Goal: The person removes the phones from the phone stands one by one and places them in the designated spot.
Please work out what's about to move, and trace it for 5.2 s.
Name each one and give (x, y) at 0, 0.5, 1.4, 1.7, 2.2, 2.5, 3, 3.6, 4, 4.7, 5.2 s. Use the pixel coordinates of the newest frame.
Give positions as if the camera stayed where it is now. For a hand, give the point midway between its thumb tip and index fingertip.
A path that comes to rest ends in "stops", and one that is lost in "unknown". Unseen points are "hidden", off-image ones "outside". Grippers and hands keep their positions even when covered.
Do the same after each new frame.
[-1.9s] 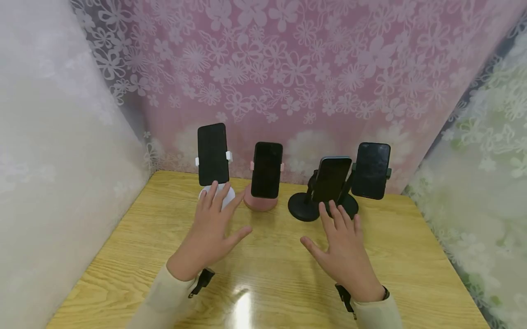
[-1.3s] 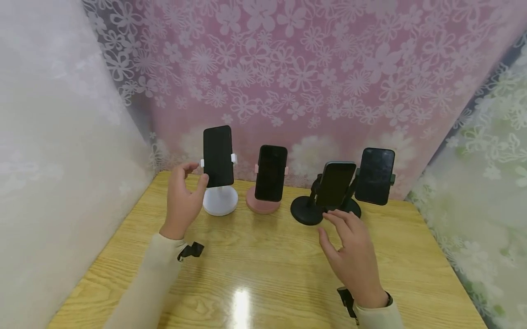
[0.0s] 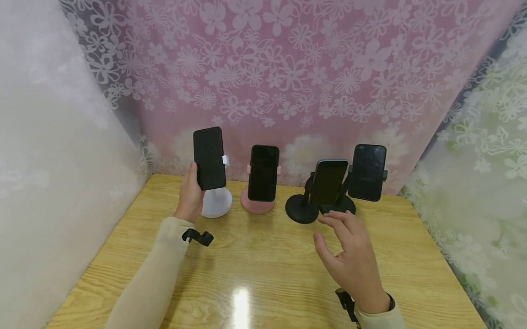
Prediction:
large black smartphone: (209, 158) (193, 170) (235, 205) (263, 222) (285, 237) (288, 239) (282, 241) stops
white phone stand: (217, 196) (203, 214) (237, 264) (249, 278) (262, 285) (264, 284) (251, 277) (249, 270) (250, 270) (252, 276) (251, 276)
left hand: (203, 159) (187, 170) (222, 198) (251, 217) (272, 236) (275, 240) (276, 235) (269, 240) (264, 251) stops
right hand: (323, 227) (324, 232) (330, 226) (323, 230) (310, 242) (310, 248) stops

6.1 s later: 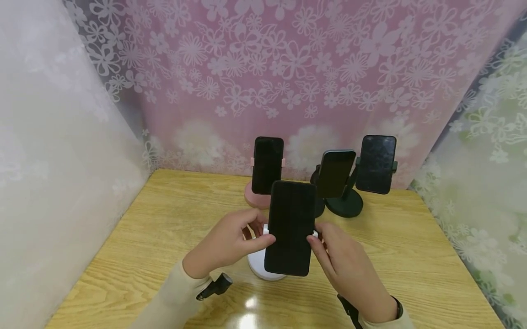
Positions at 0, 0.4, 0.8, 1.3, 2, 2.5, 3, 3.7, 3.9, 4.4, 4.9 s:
large black smartphone: (291, 228) (289, 224) (287, 218) (288, 220) (288, 221) (285, 221) (284, 220) (277, 241) (278, 243) (281, 246) (283, 248)
white phone stand: (258, 261) (257, 258) (255, 250) (256, 251) (255, 252) (253, 253) (251, 254) stops
left hand: (277, 235) (275, 231) (272, 224) (270, 231) (268, 229) (267, 230) (268, 229) stops
right hand: (316, 236) (310, 229) (303, 220) (305, 210) (303, 220) (301, 220) (308, 193) (270, 182) (270, 186) (273, 191) (274, 192)

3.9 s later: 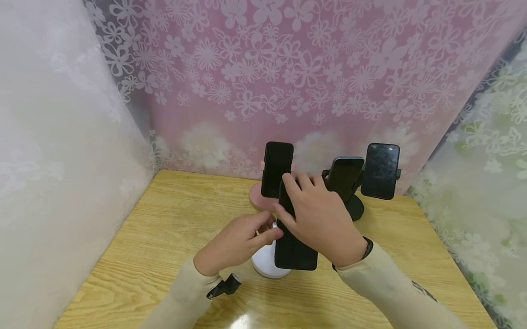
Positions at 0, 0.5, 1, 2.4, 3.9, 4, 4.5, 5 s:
large black smartphone: (294, 247) (297, 249) (298, 251) (298, 254) (301, 256) (301, 257) stops
left hand: (283, 234) (286, 235) (286, 234) (287, 237) (289, 243) (288, 243) (286, 245) (285, 247)
right hand: (285, 191) (288, 196) (290, 196) (289, 198) (288, 203) stops

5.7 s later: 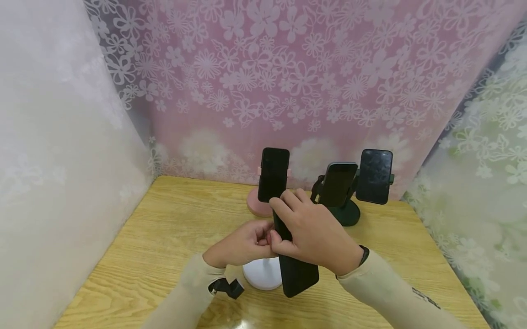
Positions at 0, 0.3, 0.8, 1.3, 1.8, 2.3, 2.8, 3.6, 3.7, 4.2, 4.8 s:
large black smartphone: (296, 267) (296, 266) (297, 268) (292, 273) (307, 296) (351, 300) (364, 289) (362, 282) (361, 282) (359, 282) (358, 277)
right hand: (280, 218) (279, 216) (277, 216) (275, 221) (299, 246) (354, 256) (361, 250) (356, 244) (354, 243) (348, 244) (344, 244)

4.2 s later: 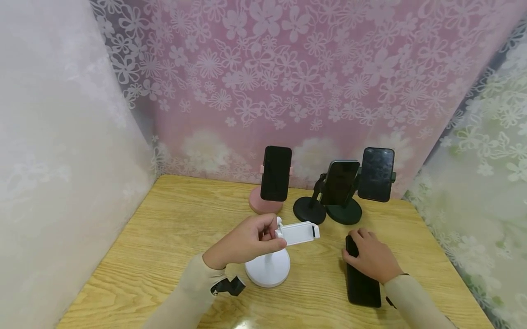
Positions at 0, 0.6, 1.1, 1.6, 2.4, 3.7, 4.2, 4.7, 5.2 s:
large black smartphone: (361, 279) (360, 274) (360, 273) (343, 250) stops
right hand: (350, 242) (345, 243) (345, 242) (328, 232) (318, 227) (325, 229) (324, 231) (313, 239) (313, 241)

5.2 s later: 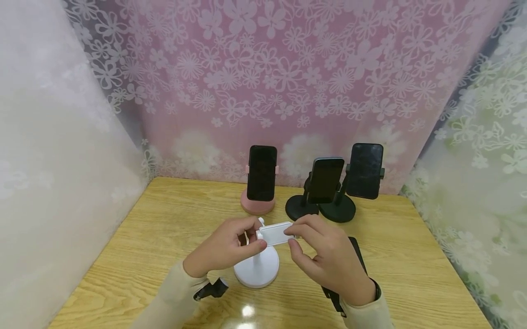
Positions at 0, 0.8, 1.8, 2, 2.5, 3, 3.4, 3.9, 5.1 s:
white phone stand: (258, 259) (264, 262) (220, 253) (215, 244) (202, 227) (202, 210) (202, 199) (201, 182) (202, 181)
left hand: (269, 241) (274, 241) (230, 222) (219, 214) (206, 196) (203, 184) (202, 175) (194, 160) (205, 168)
right hand: (293, 236) (304, 227) (302, 230) (301, 230) (299, 228) (298, 226) (299, 225) (295, 226) (302, 223)

